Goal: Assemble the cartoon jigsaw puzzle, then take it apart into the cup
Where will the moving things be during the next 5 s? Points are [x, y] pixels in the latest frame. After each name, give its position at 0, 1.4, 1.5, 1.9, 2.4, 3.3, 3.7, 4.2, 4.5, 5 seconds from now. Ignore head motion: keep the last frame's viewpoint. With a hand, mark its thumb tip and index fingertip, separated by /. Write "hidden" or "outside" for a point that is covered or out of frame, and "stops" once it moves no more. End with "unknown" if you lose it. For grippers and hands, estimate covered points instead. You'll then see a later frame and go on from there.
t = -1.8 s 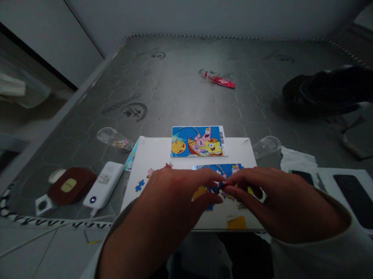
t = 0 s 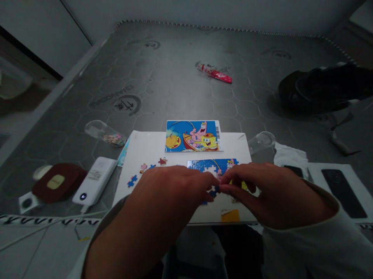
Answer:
blue puzzle piece: [218, 187] [234, 185] [234, 185] [231, 183] [219, 177] [220, 173] [182, 172] [157, 192] [150, 194] [150, 194]
left hand: [200, 191]/[210, 188] [187, 188]/[188, 187] [187, 188]/[188, 188] [194, 186]/[193, 183] [206, 181]/[208, 174] [201, 182]/[207, 175] [174, 176]/[173, 173] [141, 190]/[145, 192] [137, 189]/[139, 189] [122, 188]/[123, 182]
right hand: [225, 184]/[223, 187] [239, 182]/[240, 185] [239, 182]/[239, 184] [237, 179]/[237, 181] [230, 177]/[229, 180] [227, 176]/[220, 171] [229, 172]/[227, 171] [228, 173]/[227, 174] [226, 174]/[225, 174] [226, 175]/[224, 173]

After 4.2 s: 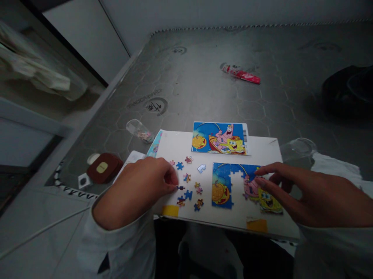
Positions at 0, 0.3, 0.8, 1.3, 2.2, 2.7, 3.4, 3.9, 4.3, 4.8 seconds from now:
blue puzzle piece: [180, 165] [180, 165] [180, 165] [180, 165] [180, 165] [180, 165] [183, 168] [198, 173] [230, 179] [238, 183]
left hand: [171, 183]/[173, 186] [167, 182]/[168, 183] [155, 179]/[156, 174] [162, 189]/[164, 183] [185, 180]/[186, 176] [177, 167]/[177, 164] [183, 167]/[184, 168] [194, 170]/[194, 171] [224, 178]/[227, 180] [233, 177]/[241, 179]
right hand: [260, 179]/[257, 179] [257, 179]/[254, 179] [255, 181]/[252, 178] [252, 181]/[250, 176] [253, 185]/[254, 179] [271, 184]/[266, 176] [285, 178]/[276, 179] [274, 184]/[269, 177] [265, 184]/[258, 178] [264, 183]/[260, 177]

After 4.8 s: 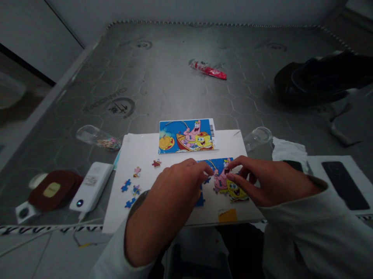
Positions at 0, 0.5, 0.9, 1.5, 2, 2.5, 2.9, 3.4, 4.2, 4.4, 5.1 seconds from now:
blue puzzle piece: [207, 180] [208, 184] [205, 188] [204, 188] [207, 191] [205, 193] [204, 193] [205, 189] [206, 190] [205, 193] [187, 186]
left hand: [201, 175]/[210, 175] [197, 180]/[210, 182] [200, 181]/[203, 186] [197, 181]/[203, 185] [202, 187]/[204, 189] [193, 185]/[189, 182] [191, 190]/[186, 190] [192, 191]/[187, 192] [193, 190]/[188, 194] [193, 190]/[188, 192] [179, 187]/[183, 189]
right hand: [230, 175]/[227, 170] [231, 175]/[228, 170] [231, 175]/[229, 170] [230, 177]/[228, 171] [216, 186]/[217, 181] [215, 185]/[218, 183] [208, 186]/[215, 184] [209, 186]/[215, 185] [210, 192]/[210, 183] [211, 194]/[211, 190] [191, 186]/[195, 183]

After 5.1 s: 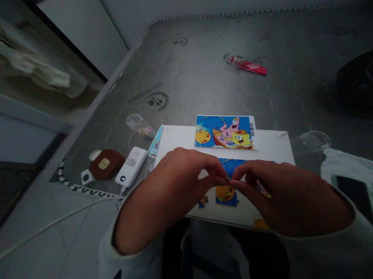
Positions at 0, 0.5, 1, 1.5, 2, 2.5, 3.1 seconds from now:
blue puzzle piece: [228, 181] [180, 165] stops
left hand: [223, 181]/[227, 183] [176, 161]/[173, 165] [172, 158]/[166, 163] [170, 172]/[163, 171] [166, 188]/[165, 184] [160, 189]/[164, 186] [165, 190]/[168, 185]
right hand: [234, 181]/[235, 180] [242, 179]/[246, 177] [245, 179]/[247, 174] [245, 174]/[248, 174] [246, 174]/[252, 172] [248, 181]/[254, 180] [275, 211]/[266, 194]

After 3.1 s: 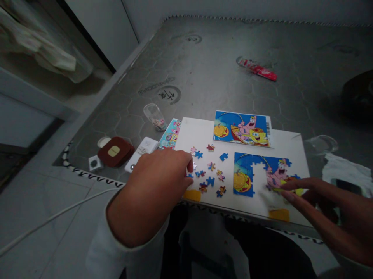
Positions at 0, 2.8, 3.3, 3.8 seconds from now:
left hand: [187, 177]/[188, 172] [200, 156]/[200, 154] [199, 145]/[198, 148] [218, 140]/[218, 130]
right hand: [293, 200]/[281, 187] [275, 195]/[269, 192] unknown

